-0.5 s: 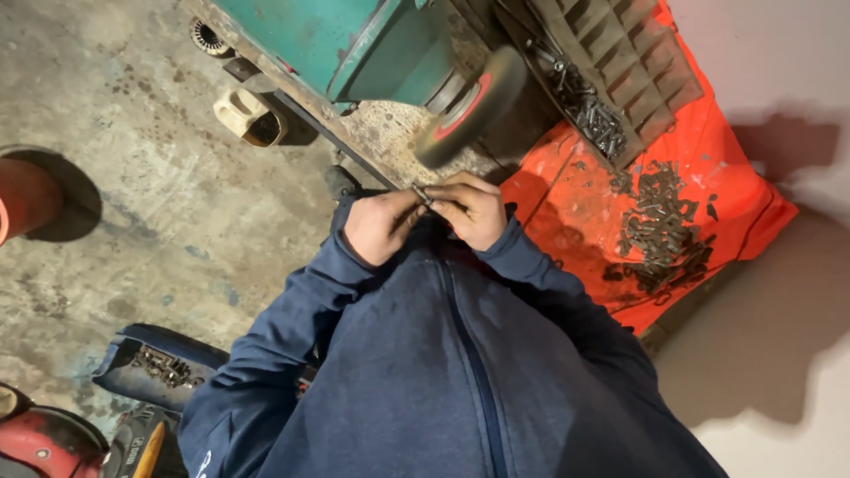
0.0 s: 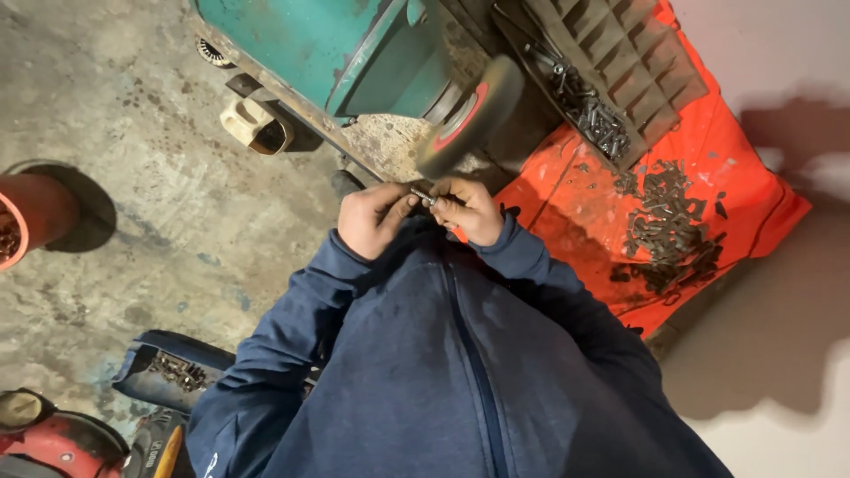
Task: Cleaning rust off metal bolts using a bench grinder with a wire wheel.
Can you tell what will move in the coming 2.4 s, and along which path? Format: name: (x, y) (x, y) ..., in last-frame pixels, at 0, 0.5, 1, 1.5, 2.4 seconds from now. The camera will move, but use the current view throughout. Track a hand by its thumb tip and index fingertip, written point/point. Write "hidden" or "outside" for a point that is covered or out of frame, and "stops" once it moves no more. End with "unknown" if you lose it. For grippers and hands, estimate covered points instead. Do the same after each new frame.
left hand: (414, 201)/(413, 194) (416, 184)/(415, 179) (422, 184)/(421, 185) (416, 182)/(417, 179) (421, 191)/(425, 191)
right hand: (438, 200)/(431, 201) (442, 183)/(433, 189) (447, 184)/(438, 191) (440, 185)/(432, 190) (443, 197)/(436, 195)

